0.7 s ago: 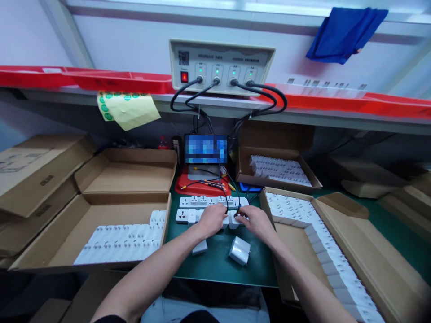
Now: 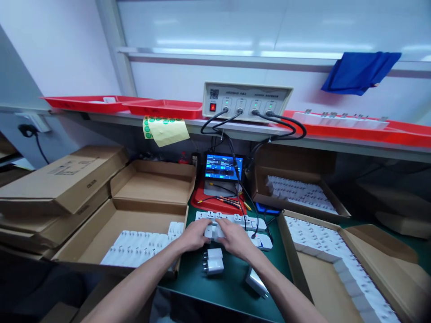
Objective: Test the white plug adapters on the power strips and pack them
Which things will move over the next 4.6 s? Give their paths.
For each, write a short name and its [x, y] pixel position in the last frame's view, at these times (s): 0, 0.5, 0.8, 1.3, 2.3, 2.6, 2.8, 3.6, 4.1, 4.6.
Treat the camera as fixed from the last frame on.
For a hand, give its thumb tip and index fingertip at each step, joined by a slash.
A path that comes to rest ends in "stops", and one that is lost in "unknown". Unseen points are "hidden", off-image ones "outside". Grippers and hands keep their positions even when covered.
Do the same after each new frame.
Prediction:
black test cable: [241, 208] [241, 208] [241, 208] [241, 208] [241, 208] [241, 208] [241, 208] [244, 213] [233, 206] [210, 207]
black test cable: [257, 215] [257, 215] [257, 215] [257, 215] [257, 215] [257, 215] [257, 215] [258, 217] [249, 212] [228, 212]
white plug adapter: [209, 231] [215, 229] [164, 213] hidden hidden hidden hidden hidden hidden hidden
white plug adapter: [218, 232] [222, 235] [168, 217] hidden hidden hidden hidden hidden hidden hidden
white plug adapter: [215, 266] [215, 266] [215, 266] [215, 266] [199, 233] [201, 227] [204, 231] hidden hidden [208, 236]
white plug adapter: [261, 272] [261, 272] [261, 272] [261, 267] [222, 235] [218, 234] [219, 234] hidden hidden [218, 238]
left hand: [210, 242]/[215, 227] [218, 229]/[222, 224] [169, 216]/[171, 212] [184, 222]/[180, 223] [199, 231]/[200, 221] [201, 221]/[201, 224] [207, 236]/[211, 228] [242, 240]/[243, 233] [235, 228]/[236, 231] [210, 226]/[208, 233]
right hand: [222, 241]/[212, 224] [231, 245]/[221, 228] [259, 274]/[251, 260] [264, 269]/[263, 267] [223, 242]/[222, 228] [216, 245]/[218, 229] [218, 244]/[219, 225] [253, 238]/[253, 242] [243, 232]/[243, 239] [222, 233]/[221, 237]

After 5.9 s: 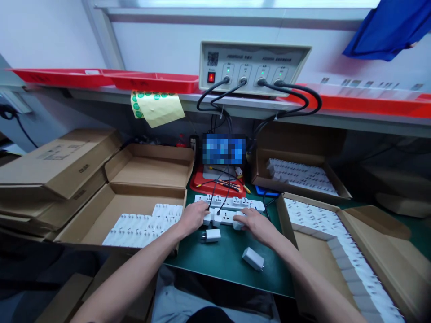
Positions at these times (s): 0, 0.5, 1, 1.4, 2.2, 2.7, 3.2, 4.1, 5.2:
black test cable: [213, 192] [213, 191] [213, 191] [213, 191] [213, 191] [213, 191] [213, 191] [213, 190] [238, 195]
black test cable: [226, 196] [226, 196] [226, 196] [226, 196] [226, 196] [226, 196] [226, 196] [238, 192] [255, 200]
white plug adapter: [238, 223] [228, 226] [145, 199] hidden hidden hidden hidden hidden hidden
white plug adapter: hidden [237, 230] [151, 203] hidden hidden hidden hidden hidden hidden
white plug adapter: [213, 235] [213, 235] [213, 235] [213, 235] [230, 220] [238, 218] [241, 219] hidden [239, 222]
white plug adapter: [253, 258] [253, 258] [249, 256] [255, 225] [247, 220] [246, 219] [248, 220] [243, 224] [243, 224]
left hand: [207, 212]/[207, 217] [232, 244]/[240, 221] [152, 201]/[151, 199] [173, 204]/[170, 209] [231, 217]/[230, 211] [235, 229]/[241, 218] [239, 232]/[247, 217] [206, 215]/[207, 216] [239, 215]/[237, 220]
right hand: [246, 230]/[234, 222] [240, 222]/[232, 211] [249, 261]/[249, 258] [258, 228]/[252, 218] [244, 230]/[245, 214] [244, 231]/[243, 213] [248, 232]/[243, 213] [226, 208]/[227, 211] [249, 220]/[250, 225]

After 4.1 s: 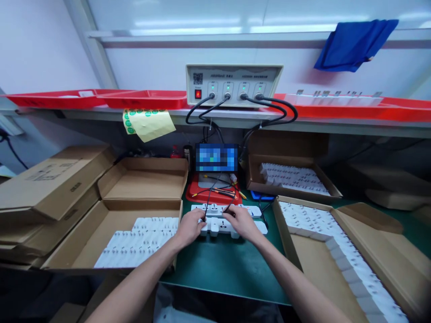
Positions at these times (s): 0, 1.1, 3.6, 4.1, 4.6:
black test cable: [208, 199] [234, 202] stops
black test cable: [232, 199] [250, 206] stops
left hand: [204, 225]/[204, 226] [236, 223]/[235, 228] unknown
right hand: [223, 216]/[224, 220] [247, 226]/[248, 232] [307, 246]/[299, 220] [284, 238]/[271, 205] [295, 238]/[292, 207]

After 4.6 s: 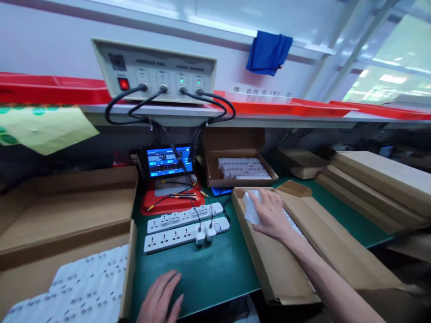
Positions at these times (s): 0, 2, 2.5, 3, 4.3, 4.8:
stack of white plug adapters: hidden hidden hidden [183, 279] hidden [190, 286]
stack of white plug adapters: [253, 207] hidden hidden [224, 272] [281, 230] [214, 280]
white plug adapter: hidden hidden hidden [189, 295] hidden outside
white plug adapter: hidden hidden hidden [221, 287] [292, 251] [222, 306]

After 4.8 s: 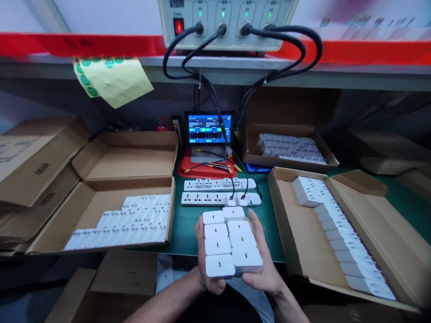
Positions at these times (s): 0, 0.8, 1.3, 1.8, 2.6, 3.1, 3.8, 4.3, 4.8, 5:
black test cable: [232, 181] [232, 181] [232, 181] [232, 181] [232, 181] [232, 181] [231, 180] [228, 173] [197, 174] [197, 175]
black test cable: [246, 183] [246, 183] [246, 183] [246, 183] [246, 183] [246, 183] [246, 181] [244, 177] [217, 176] [217, 176]
stack of white plug adapters: [216, 238] [217, 240] [210, 232] [206, 228] stops
stack of white plug adapters: [242, 240] [245, 246] [251, 235] [248, 232] [248, 237] stops
white plug adapter: [220, 266] [221, 261] [213, 248] [214, 251] [183, 198] [196, 201] hidden hidden [197, 205] [197, 205]
white plug adapter: [247, 260] [246, 268] [251, 252] [244, 254] [212, 200] [209, 201] hidden hidden [209, 204] [209, 204]
white plug adapter: [234, 214] [239, 218] [246, 213] [248, 221] stops
left hand: [224, 292]/[211, 220] [219, 269]/[226, 230] [208, 254]/[217, 218] [210, 257]/[225, 254] [187, 203]/[187, 187] [199, 207]/[201, 190] [225, 205]/[228, 194] [231, 196]/[232, 197] [198, 194]/[200, 200] [199, 194]/[200, 200]
right hand: [248, 277]/[251, 212] [243, 278]/[252, 217] [252, 262]/[253, 215] [253, 265]/[234, 254] [214, 206]/[213, 192] [212, 209]/[210, 192] [243, 199]/[244, 202] [238, 194]/[239, 199] [213, 197]/[212, 201] [214, 198]/[212, 201]

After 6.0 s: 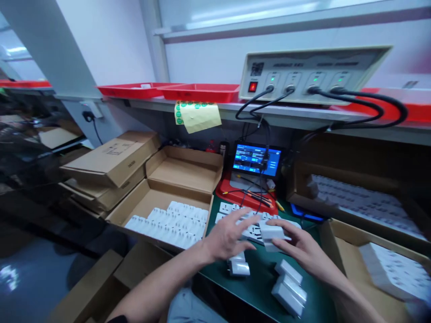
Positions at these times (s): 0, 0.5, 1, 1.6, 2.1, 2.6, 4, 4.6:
black test cable: [242, 199] [242, 200] [242, 200] [242, 200] [242, 200] [242, 200] [239, 199] [264, 209]
black test cable: [257, 207] [257, 207] [257, 207] [257, 207] [257, 207] [257, 207] [259, 204] [296, 222]
white plug adapter: [271, 233] [206, 196] [205, 203] hidden hidden hidden hidden hidden
white plug adapter: [273, 242] [210, 200] [208, 206] hidden hidden hidden hidden hidden
white plug adapter: [240, 269] [240, 269] [240, 269] [233, 266] [262, 240] [270, 235] hidden [266, 240]
white plug adapter: [288, 272] [288, 272] [285, 271] [285, 241] [277, 241] [275, 239] hidden [278, 243]
left hand: [255, 249]/[258, 219] [209, 198]/[207, 194] [210, 194]/[206, 202] [237, 284]/[241, 284] [258, 237]/[258, 227] [268, 247]/[268, 251] [229, 222]/[232, 225] [264, 229]/[263, 236]
right hand: [272, 239]/[265, 225] [282, 260]/[276, 245] [281, 266]/[279, 264] [287, 245]/[280, 230] [272, 253]/[271, 233] [270, 252]/[270, 232] [241, 224]/[242, 227] [281, 239]/[284, 246]

